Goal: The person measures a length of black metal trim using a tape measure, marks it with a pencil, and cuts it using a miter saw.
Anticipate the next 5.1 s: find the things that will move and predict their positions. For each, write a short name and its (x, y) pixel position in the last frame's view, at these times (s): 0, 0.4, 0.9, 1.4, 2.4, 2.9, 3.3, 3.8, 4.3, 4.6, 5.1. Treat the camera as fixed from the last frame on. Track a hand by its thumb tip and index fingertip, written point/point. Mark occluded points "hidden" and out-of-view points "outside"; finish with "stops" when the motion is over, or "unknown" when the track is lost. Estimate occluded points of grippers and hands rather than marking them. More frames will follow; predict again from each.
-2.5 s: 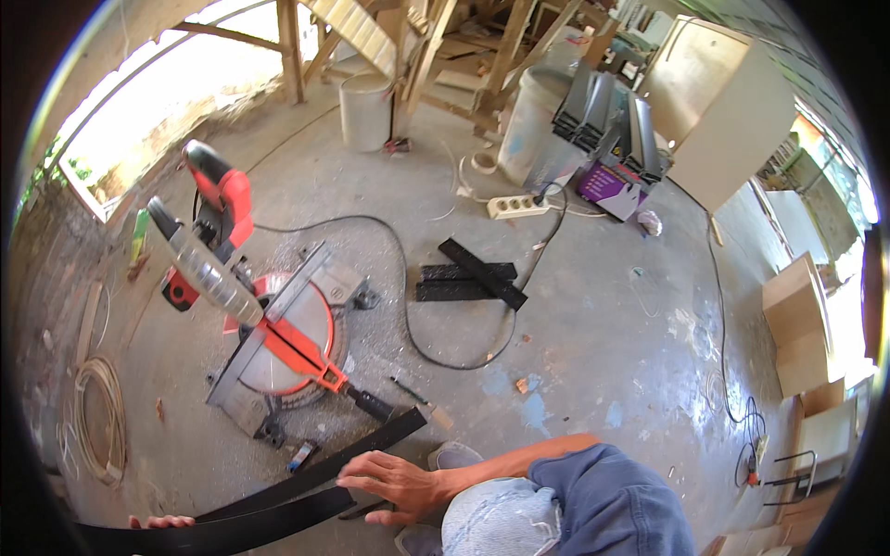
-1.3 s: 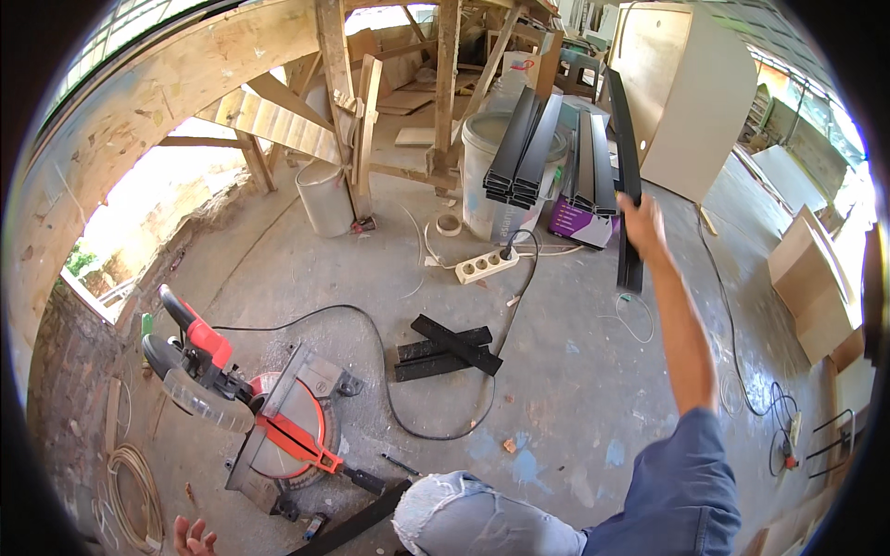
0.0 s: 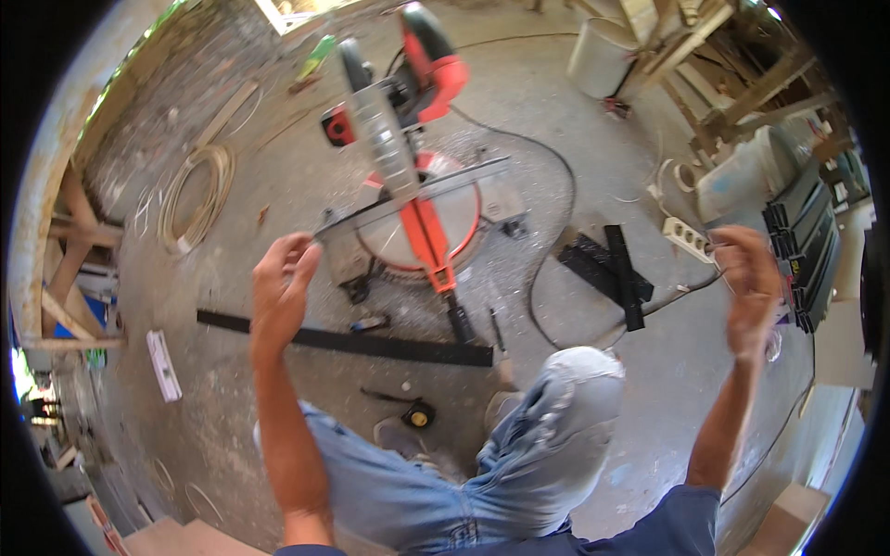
long black metal trim: (345, 343) (345, 343) (345, 343) (345, 343) (339, 324) (164, 355) (131, 358) (138, 336) (210, 326) (327, 276) (387, 235)
black and yellow tape measure: (419, 414) (419, 414) (416, 409) (413, 404) (400, 422) (400, 422) (400, 422) (400, 422) (413, 398) (384, 392) (439, 350)
left hand: (313, 254)/(308, 246) (273, 250)/(267, 250) (206, 273)/(212, 270) (207, 272)/(217, 264) (252, 253)/(231, 248) (114, 372)/(138, 326) (126, 368)/(155, 322) (136, 354)/(166, 313) (142, 347)/(149, 321) (257, 302)/(262, 301) (370, 234)/(371, 241)
right hand: (724, 264)/(721, 241) (473, 349)/(478, 341) (407, 406)/(399, 387) (423, 418)/(424, 399) (387, 338)/(375, 314) (296, 375)/(279, 332) (284, 320)/(295, 286) (329, 323)/(330, 305) (412, 407)/(416, 395) (385, 423)/(395, 394) (421, 373)/(435, 339)

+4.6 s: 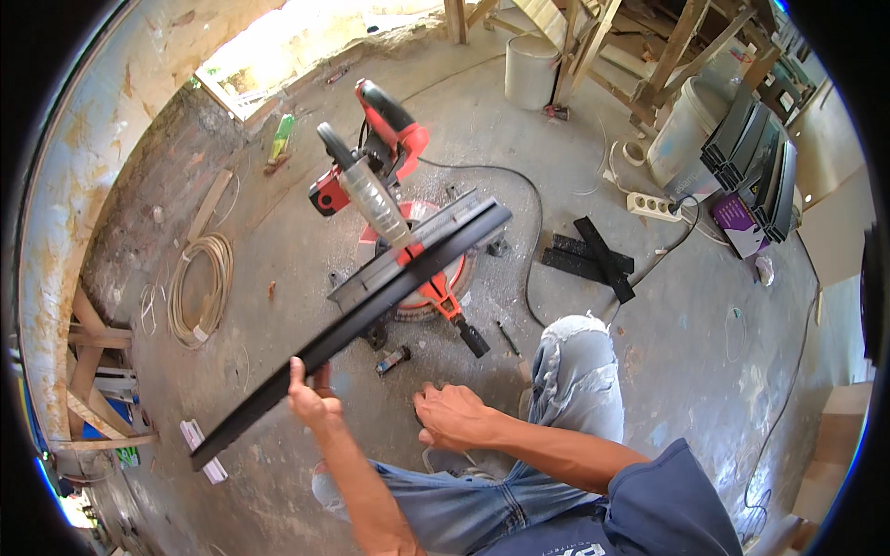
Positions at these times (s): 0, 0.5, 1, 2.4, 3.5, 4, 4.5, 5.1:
long black metal trim: (348, 325) (394, 278) (404, 262) (407, 273) stops
black and yellow tape measure: (423, 404) (460, 352) (457, 342) (418, 311) (284, 350) (269, 360) (267, 369) (265, 374)
left hand: (293, 357)/(296, 357) (376, 282)/(379, 288) (378, 272)/(383, 277) (439, 323)/(426, 296) (292, 361)/(292, 361) (271, 376)/(270, 377) stops
right hand: (429, 436)/(432, 409) (450, 381)/(454, 351) (449, 377)/(444, 342) (449, 301)/(458, 293) (542, 180)/(542, 186) (543, 178)/(546, 183) (557, 187)/(556, 194) (531, 356)/(544, 349)

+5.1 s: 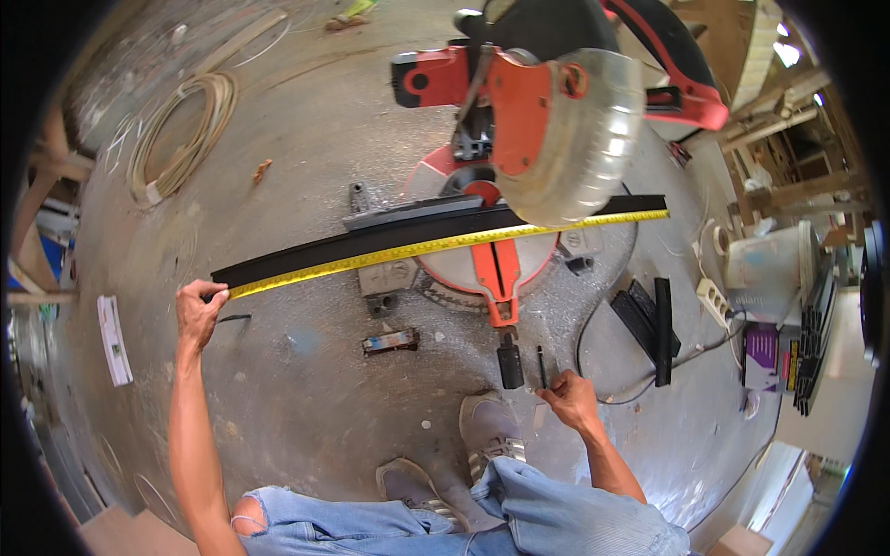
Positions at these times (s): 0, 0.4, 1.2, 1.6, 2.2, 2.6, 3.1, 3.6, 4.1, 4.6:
dark pencil: (542, 368) (568, 375) (371, 246) (365, 245) (365, 247) (366, 248) (368, 248) (369, 247) (368, 247) (375, 239)
right hand: (541, 393)/(558, 391) (559, 376)/(569, 376) (357, 258)/(350, 254) (354, 257)/(350, 256) (355, 260)/(350, 256) (355, 259)/(351, 256) (358, 257)/(351, 255) (357, 256)/(352, 255) stops

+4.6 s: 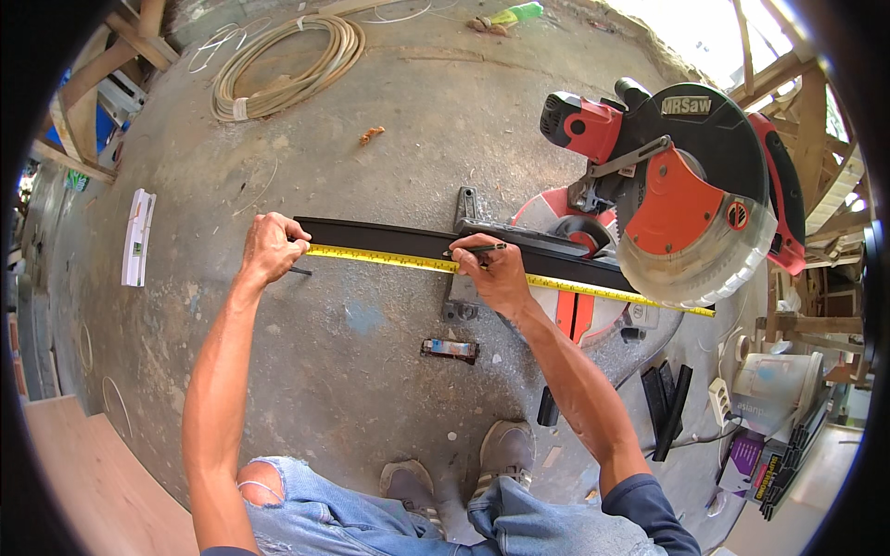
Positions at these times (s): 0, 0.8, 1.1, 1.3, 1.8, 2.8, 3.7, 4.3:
long black metal trim: (528, 260) (528, 260) (528, 260) (528, 260) (528, 260) (540, 260) (600, 272) (602, 272)
black and yellow tape measure: (289, 243) (291, 255) (303, 323) (309, 337) (357, 356) (382, 374) stops
dark pencil: (478, 249) (527, 287) (570, 422) (529, 447) (423, 413) (453, 418) stops
left hand: (303, 244)/(304, 236) (296, 259)/(297, 253) (301, 319)/(303, 316) (318, 345)/(320, 340) (360, 358)/(361, 353) (326, 254)/(321, 212) (456, 262)/(437, 222) (460, 261)/(442, 221)
right hand: (457, 252)/(453, 251) (497, 285)/(492, 279) (551, 420)/(539, 411) (506, 451)/(493, 445) (426, 432)/(438, 429) (649, 285)/(641, 289) (667, 293)/(674, 289) (655, 288)/(670, 289)

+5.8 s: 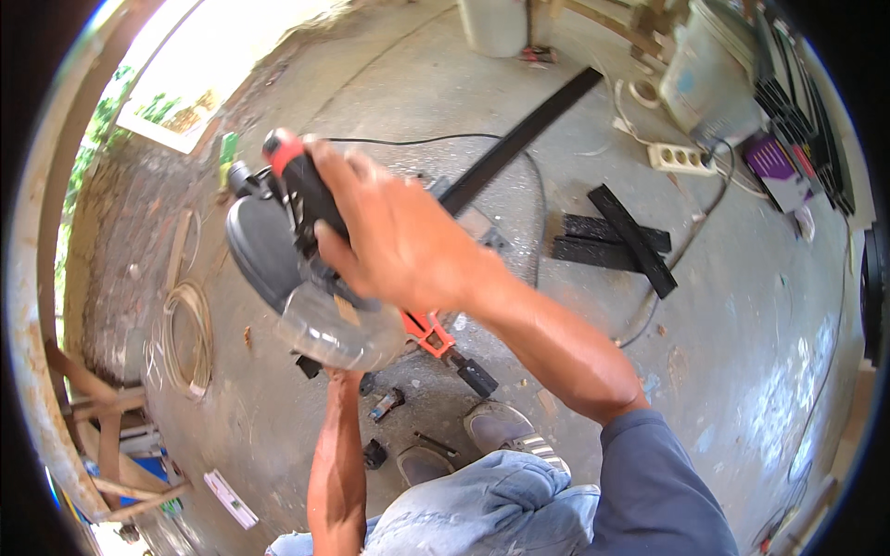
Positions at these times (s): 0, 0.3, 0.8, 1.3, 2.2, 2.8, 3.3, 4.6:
long black metal trim: hidden (445, 203) (440, 205) (440, 204) (441, 203) (437, 201) (438, 203) (469, 184)
right hand: (342, 224)/(340, 149) (409, 298)/(400, 210) (406, 297)/(397, 211) (407, 296)/(396, 210) (406, 297)/(397, 209) (407, 296)/(398, 213) (409, 295)/(405, 220) (321, 193)/(368, 238)

